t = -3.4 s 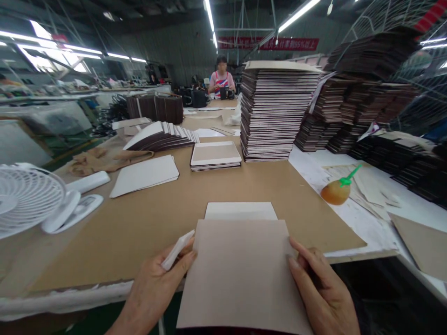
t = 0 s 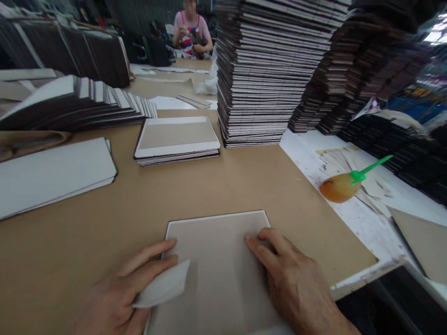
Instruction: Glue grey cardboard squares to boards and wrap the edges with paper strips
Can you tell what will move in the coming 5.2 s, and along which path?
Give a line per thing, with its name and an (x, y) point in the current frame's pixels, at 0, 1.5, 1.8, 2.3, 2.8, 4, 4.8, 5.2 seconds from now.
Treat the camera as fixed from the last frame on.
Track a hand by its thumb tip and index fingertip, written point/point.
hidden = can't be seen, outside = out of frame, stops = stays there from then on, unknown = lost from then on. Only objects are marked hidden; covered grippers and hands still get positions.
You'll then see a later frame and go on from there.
grey cardboard square: (218, 272) (235, 272) stops
amber glue bottle with green nozzle: (341, 187) (332, 201) (279, 219) (218, 216) (187, 211) (178, 200) (163, 203) (168, 202)
right hand: (275, 259)/(246, 239) (334, 215)/(327, 189) (295, 212)/(275, 196) (200, 241)/(216, 205) (176, 237)/(178, 216) (177, 220)/(174, 202) (158, 224)/(157, 203) (169, 222)/(167, 201)

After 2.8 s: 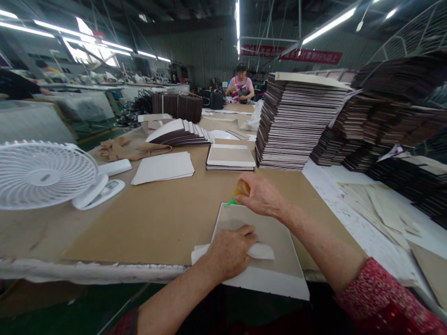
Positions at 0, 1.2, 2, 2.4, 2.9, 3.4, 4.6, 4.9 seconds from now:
amber glue bottle with green nozzle: (242, 189) (239, 183) (232, 183) (235, 183) (262, 185) (236, 184) (293, 196) (272, 193)
right hand: (238, 197)/(241, 188) (241, 189)/(239, 182) (233, 189)/(232, 181) (237, 189)/(236, 181) (263, 191)/(264, 185) (239, 189)/(238, 181) (290, 198)/(292, 191) (271, 197)/(273, 191)

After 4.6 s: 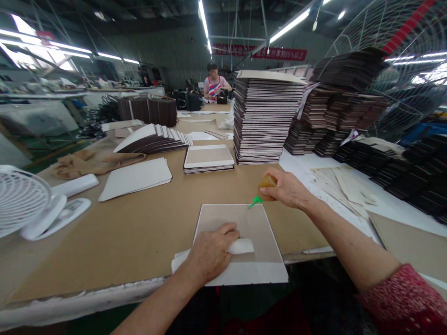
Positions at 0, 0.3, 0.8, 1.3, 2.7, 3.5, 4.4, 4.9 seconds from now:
amber glue bottle with green nozzle: (267, 187) (247, 187) (284, 188) (272, 188) (277, 195) (330, 187) (325, 200) (325, 201)
bundle of white paper strips: (212, 253) (212, 253) (213, 254) (213, 255) (213, 254) (202, 227) (209, 265) (224, 268)
left hand: (223, 250)/(240, 236) (224, 250)/(240, 236) (224, 250)/(241, 237) (223, 250)/(240, 236) (223, 251)/(240, 236) (216, 223)/(220, 219) (236, 237)/(228, 235) (252, 246)/(246, 241)
right hand: (263, 189)/(265, 182) (245, 191)/(247, 185) (280, 190)/(283, 186) (267, 190)/(270, 186) (273, 195)/(276, 191) (339, 188)/(337, 182) (329, 206)/(341, 198) (252, 229)/(261, 242)

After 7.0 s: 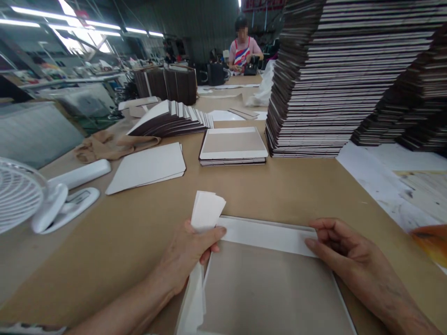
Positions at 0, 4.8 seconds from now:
right hand: (308, 237)/(311, 227) (376, 283)/(362, 274)

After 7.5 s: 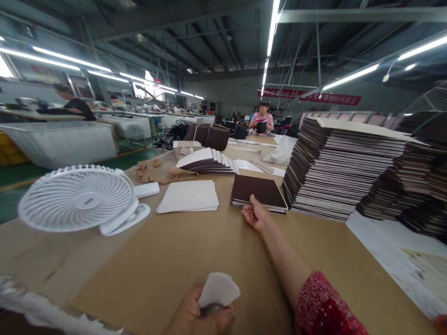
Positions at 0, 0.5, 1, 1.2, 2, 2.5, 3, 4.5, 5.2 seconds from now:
amber glue bottle with green nozzle: outside outside outside outside outside outside outside (310, 262) (285, 248)
bundle of white paper strips: hidden (178, 217) (172, 221) (169, 227) outside outside outside outside outside
white board: (189, 195) (189, 195) (189, 195) (192, 196) outside outside outside stops
right hand: (246, 200)/(243, 204) (231, 227)/(234, 231) (206, 206)/(211, 201) (210, 205)/(214, 202) outside outside outside (303, 260)/(310, 251) (280, 251)/(283, 243)

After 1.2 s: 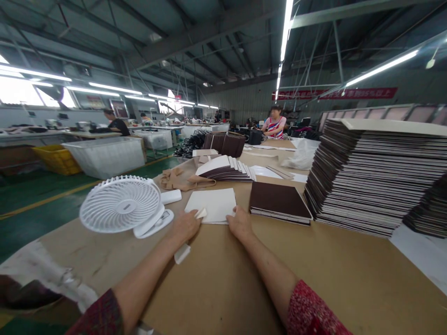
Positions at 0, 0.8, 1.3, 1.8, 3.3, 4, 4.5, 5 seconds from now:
amber glue bottle with green nozzle: outside outside outside outside (346, 286) (314, 266) (307, 257) (323, 254)
bundle of white paper strips: (191, 234) outside outside outside outside stops
white board: (211, 204) outside outside outside stops
left hand: (201, 217)/(197, 216) outside outside outside outside outside stops
right hand: (229, 214)/(233, 210) outside outside outside (337, 282)/(345, 272) (308, 269)/(311, 259) (302, 260)/(307, 254) (321, 254)/(325, 247)

